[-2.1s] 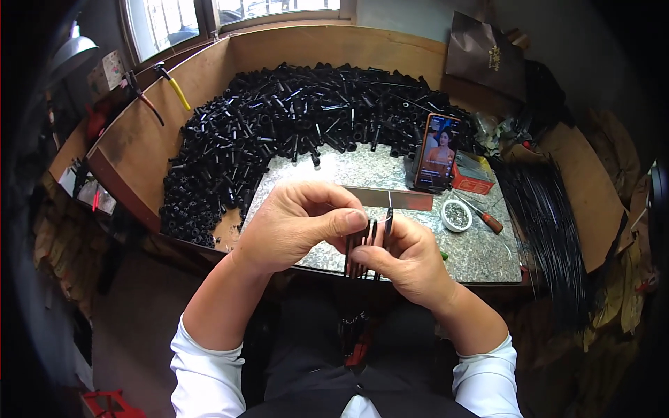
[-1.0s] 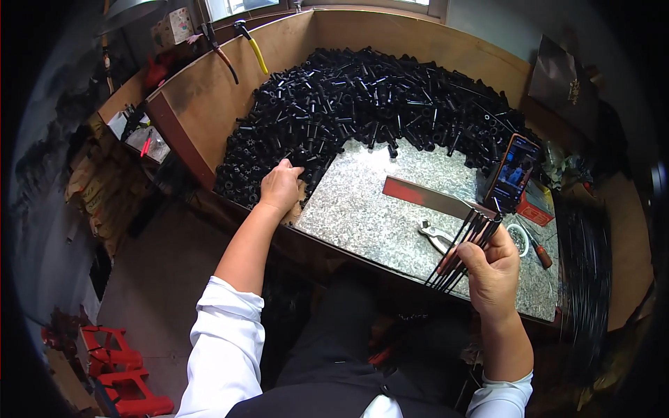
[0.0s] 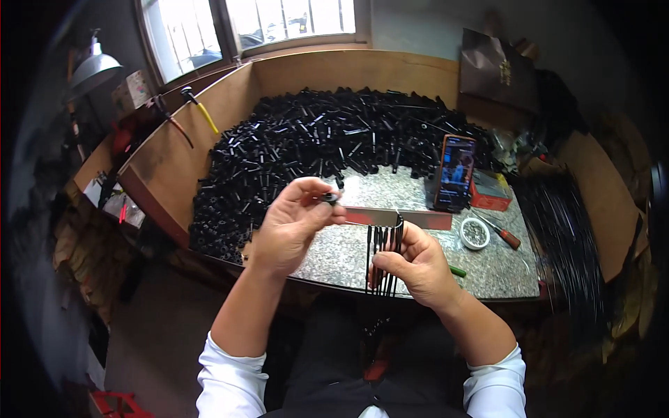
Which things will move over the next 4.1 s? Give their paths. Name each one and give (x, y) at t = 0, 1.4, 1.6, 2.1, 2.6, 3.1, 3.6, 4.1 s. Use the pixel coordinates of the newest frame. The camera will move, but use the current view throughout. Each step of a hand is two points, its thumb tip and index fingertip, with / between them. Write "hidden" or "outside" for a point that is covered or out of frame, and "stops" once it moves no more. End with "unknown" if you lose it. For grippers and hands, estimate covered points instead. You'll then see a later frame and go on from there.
bundle of black umbrella ribs: (383, 263) (366, 271) (366, 273) (371, 278) (378, 281) (366, 273) (364, 286) (363, 292)
black plastic umbrella runner: (330, 199) (354, 223) (356, 229) (363, 234) (380, 244) (359, 251) (360, 269) (361, 277)
left hand: (326, 206)/(328, 187) (345, 230)/(357, 209) (346, 237)/(357, 216) (350, 246)/(368, 225) (368, 257)/(389, 216) (362, 264)/(363, 234) (364, 281)/(359, 256) (370, 282)/(365, 263)
right hand: (374, 257)/(382, 249) (361, 253)/(360, 249) (362, 256)/(355, 253) (371, 265)/(352, 268) (374, 285)/(361, 280) (356, 274)/(362, 260) (361, 292)/(371, 291) (361, 292)/(373, 291)

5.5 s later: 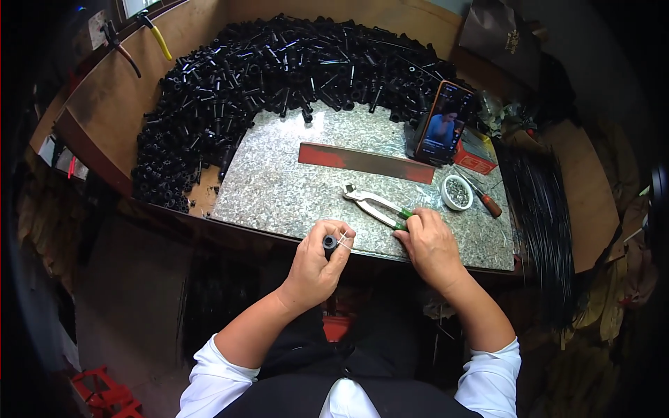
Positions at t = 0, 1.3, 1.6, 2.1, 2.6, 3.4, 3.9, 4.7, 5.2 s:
bundle of black umbrella ribs: (330, 266) (336, 262) (332, 269) (328, 277) (335, 286) (336, 285) (327, 281) (331, 288) (333, 292)
black plastic umbrella runner: (329, 243) (335, 245) (331, 254) (326, 263) (336, 272) (336, 273) (327, 269) (331, 277) (333, 283)
green-handled pincers: (391, 212) (398, 245) (396, 268) (385, 288) (380, 296) (372, 290) (428, 246) (437, 180) (444, 176)
left hand: (346, 241)/(340, 240) (378, 259)/(354, 236) (374, 280)/(354, 250) (366, 298)/(349, 264) (370, 312)/(355, 275) (375, 306)/(358, 265) (366, 293)/(346, 249) unknown
right hand: (399, 234)/(413, 226) (434, 243)/(434, 232) (417, 276)/(431, 268) (399, 313)/(412, 278) (403, 320)/(396, 289) (390, 311)/(388, 294) (437, 242)/(442, 236) (456, 196)/(460, 193) (458, 193)/(463, 184)

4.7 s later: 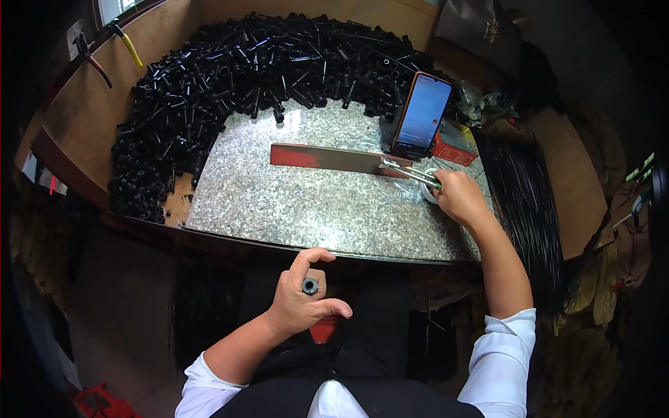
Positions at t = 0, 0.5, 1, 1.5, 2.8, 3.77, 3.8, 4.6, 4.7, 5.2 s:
bundle of black umbrella ribs: (311, 293) (313, 297) (327, 300) (333, 303) (316, 304) (312, 305) (312, 304) (286, 289) (281, 287) (300, 289)
black plastic umbrella runner: (309, 282) (312, 287) (328, 289) (334, 292) (317, 293) (312, 293) (312, 293) (283, 277) (278, 274) (299, 277)
green-handled pincers: (416, 175) (422, 170) (438, 215) (391, 284) (365, 282) (365, 283) (366, 285) (337, 267) (340, 285) (354, 282)
right hand: (437, 190)/(440, 186) (439, 187)/(443, 177) (396, 244)/(395, 243) (347, 294)/(349, 287) (330, 296)/(332, 290) (328, 296)/(327, 293) (327, 297)/(326, 293) (343, 311)/(339, 274) (361, 304)/(347, 262) (376, 289)/(359, 260)

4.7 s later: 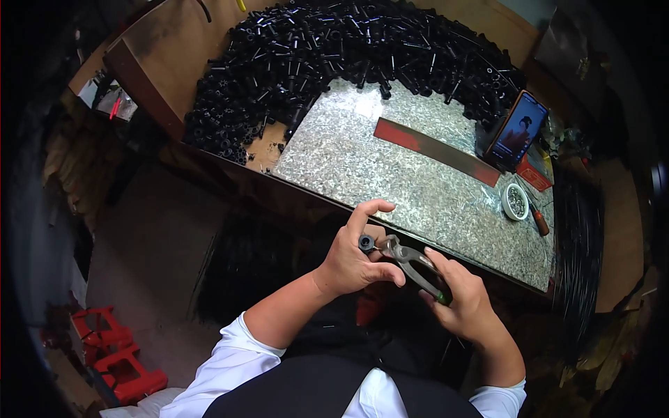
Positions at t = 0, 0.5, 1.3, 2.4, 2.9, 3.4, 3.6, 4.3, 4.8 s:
bundle of black umbrella ribs: (365, 256) (380, 263) (384, 265) (387, 268) (311, 256) (94, 159) hidden hidden hidden
black plastic umbrella runner: (366, 242) (383, 250) (386, 252) (390, 256) hidden hidden hidden hidden hidden
green-handled pincers: (418, 269) (429, 269) (434, 274) (432, 285) (478, 236) (494, 232) stops
bundle of black umbrella ribs: hidden hidden hidden hidden hidden hidden hidden (576, 241) (600, 216)
left hand: (403, 284)/(387, 205) (424, 288)/(405, 216) (428, 284)/(406, 216) (420, 277)/(420, 223) (243, 315)/(282, 113) (148, 146)/(215, 122) (303, 217)/(313, 221) (307, 227)/(305, 215) (320, 224)/(313, 221)
right hand: (428, 293)/(433, 248) (444, 282)/(442, 249) (460, 285)/(448, 252) (456, 299)/(448, 267) (465, 262)/(481, 222) (547, 243)/(558, 231) (564, 256)/(575, 254) (566, 255)/(572, 256) (597, 230)/(598, 239)

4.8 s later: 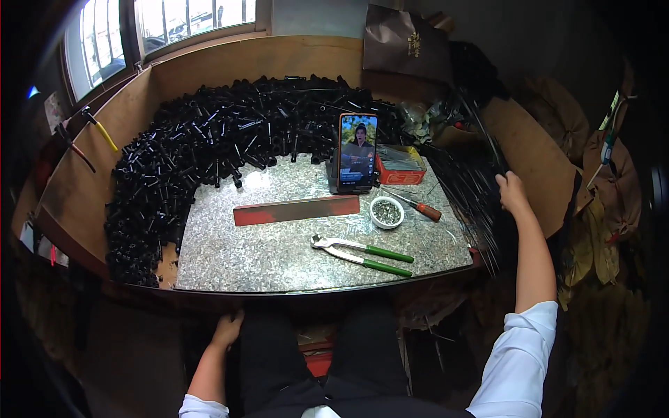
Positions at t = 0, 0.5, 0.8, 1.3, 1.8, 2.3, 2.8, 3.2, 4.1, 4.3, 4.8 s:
bundle of black umbrella ribs: (495, 162) (478, 119) (320, 149) (223, 217) (206, 209) (197, 205) (215, 215) (268, 203) (262, 200) (265, 251) (290, 265)
single black umbrella rib: hidden hidden hidden hidden hidden hidden (498, 173) (306, 183) hidden hidden hidden
left hand: (244, 311)/(240, 310) (299, 325)/(288, 311) (347, 273)/(297, 208) (251, 208)/(247, 195) (247, 224)/(242, 213) (248, 236)/(244, 223) (270, 240)/(264, 229) (318, 248)/(316, 214) (283, 220)/(291, 202) (277, 298)/(303, 266) (308, 318)/(306, 269)
right hand: (500, 175)/(506, 182) (479, 148)/(488, 165) (383, 225)/(389, 230) (340, 314)/(327, 291) (477, 220)/(483, 222) (478, 221)/(483, 218) (497, 190)/(501, 194) (360, 255)/(365, 248) (308, 314)/(309, 319) (307, 324)/(306, 323) (309, 309)/(302, 298)

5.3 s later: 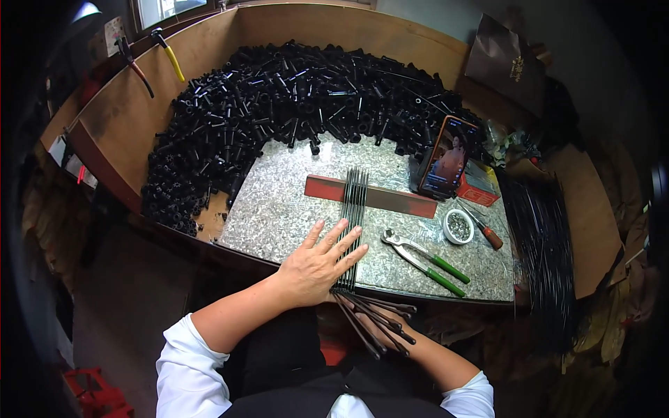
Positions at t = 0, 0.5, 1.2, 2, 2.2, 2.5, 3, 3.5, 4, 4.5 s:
bundle of black umbrella ribs: (350, 246) (353, 243) (351, 239) (352, 233) stops
thin metal wire: hidden hidden hidden hidden hidden (493, 170) (377, 178) stops
left hand: (342, 293)/(364, 244) (347, 287)/(369, 247) (352, 286)/(361, 246) (338, 272)/(361, 239) (338, 271)/(364, 241) (344, 274)/(368, 241) unknown
right hand: (357, 317)/(360, 300) (350, 300)/(348, 283) (429, 252)/(433, 233) (483, 189)/(485, 184) (492, 188)/(493, 181) (502, 178)/(502, 169) (399, 189)/(386, 177) stops

